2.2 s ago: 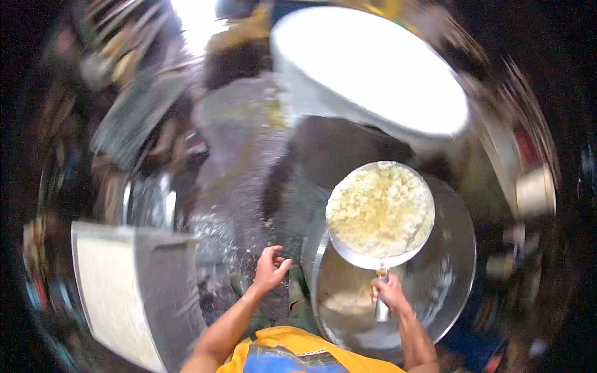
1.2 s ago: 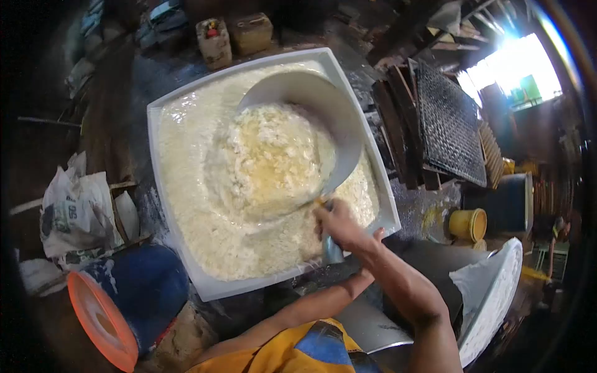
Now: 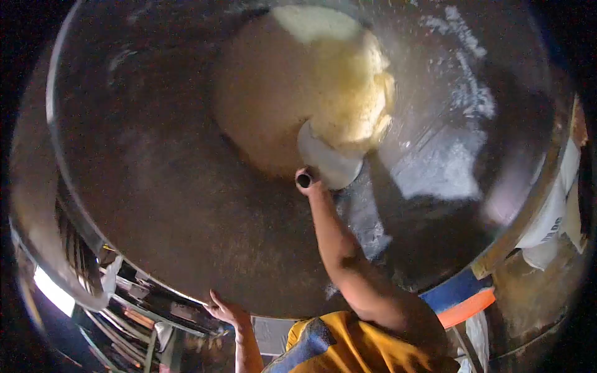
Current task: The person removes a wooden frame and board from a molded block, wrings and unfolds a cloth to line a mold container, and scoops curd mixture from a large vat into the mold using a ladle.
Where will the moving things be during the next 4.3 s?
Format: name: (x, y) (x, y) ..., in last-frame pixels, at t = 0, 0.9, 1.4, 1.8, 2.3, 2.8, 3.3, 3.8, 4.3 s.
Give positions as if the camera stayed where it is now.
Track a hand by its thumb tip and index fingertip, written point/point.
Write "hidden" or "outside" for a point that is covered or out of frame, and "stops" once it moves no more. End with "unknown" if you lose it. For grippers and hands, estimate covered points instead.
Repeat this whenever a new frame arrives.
large round metal ladle: (329, 156) (222, 98) (178, 348) (261, 364) outside hidden (328, 76) outside hidden
left hand: (211, 290)/(208, 288) (217, 298)/(207, 291) (237, 334)/(233, 328) (222, 328)/(219, 316) (224, 343)/(219, 336) (153, 322)/(161, 305) (114, 228)/(110, 236) (137, 249)/(123, 257) (121, 231)/(114, 236)
right hand: (311, 165)/(311, 167) (297, 202)/(303, 203) (233, 364)/(231, 362) (263, 368)/(263, 370) (216, 371)/(211, 369) (75, 282)/(76, 277) (284, 81)/(285, 81) (319, 19)/(322, 20) outside

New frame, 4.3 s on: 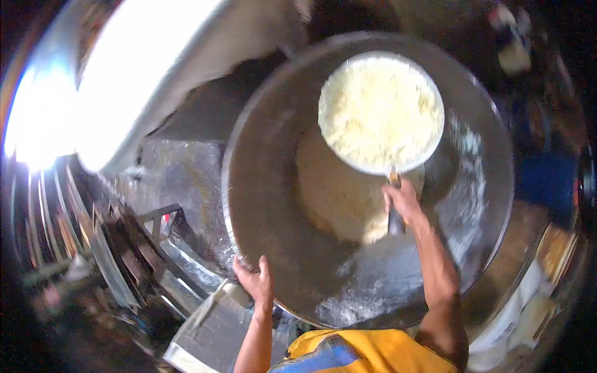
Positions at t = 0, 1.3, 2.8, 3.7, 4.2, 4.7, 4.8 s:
large round metal ladle: (382, 115) outside (375, 174) (281, 177) (159, 334) (190, 371) (188, 367)
left hand: (262, 261)/(241, 255) (192, 340)/(194, 332) (261, 245)/(240, 243) (249, 268)/(235, 260) (174, 299)/(176, 290) (161, 320)/(172, 308) (161, 320)/(171, 308)
right hand: (384, 188)/(387, 192) outside (358, 195)/(356, 195) (346, 265)/(349, 265) (183, 354)/(186, 351) (196, 370)/(196, 369) (185, 363)/(186, 362)

